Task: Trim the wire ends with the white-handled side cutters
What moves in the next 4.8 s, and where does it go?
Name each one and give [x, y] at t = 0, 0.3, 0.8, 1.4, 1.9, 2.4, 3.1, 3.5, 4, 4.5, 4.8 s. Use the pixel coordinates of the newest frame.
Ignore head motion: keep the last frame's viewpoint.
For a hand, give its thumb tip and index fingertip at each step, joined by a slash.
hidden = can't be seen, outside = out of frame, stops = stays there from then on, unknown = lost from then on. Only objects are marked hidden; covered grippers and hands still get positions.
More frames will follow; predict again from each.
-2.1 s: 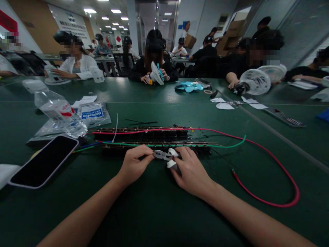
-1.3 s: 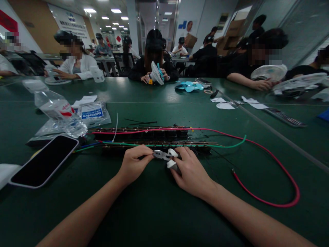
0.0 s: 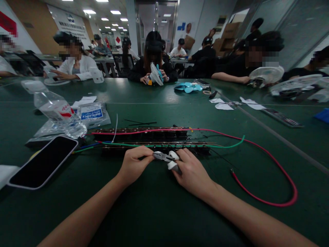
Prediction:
right hand: [172, 166]/[173, 168] [174, 166]/[175, 169] [174, 165]/[171, 161] [172, 165]/[170, 162] [172, 165]/[171, 161] [172, 165]/[170, 160] [172, 165]/[171, 161] [172, 165]/[172, 162] [172, 165]/[173, 166] [173, 165]/[174, 167] [174, 164]/[172, 162]

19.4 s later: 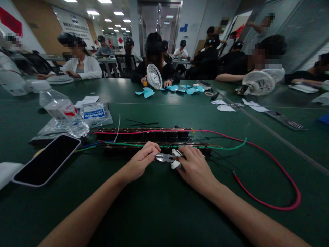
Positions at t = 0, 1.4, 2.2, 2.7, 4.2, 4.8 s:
left hand: [156, 152]/[156, 160] [156, 151]/[157, 157] [157, 154]/[156, 157] [156, 154]/[155, 158] [157, 158]/[157, 159] [158, 157]/[157, 159]

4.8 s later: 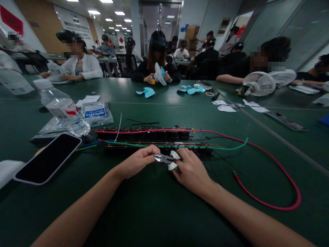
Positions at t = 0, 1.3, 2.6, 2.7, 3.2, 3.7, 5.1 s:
left hand: [159, 157]/[158, 159] [158, 154]/[159, 157] [159, 154]/[160, 156] stops
right hand: [172, 165]/[174, 165] [174, 165]/[175, 163] [175, 164]/[177, 164] [174, 165]/[177, 166] [174, 167]/[178, 170] stops

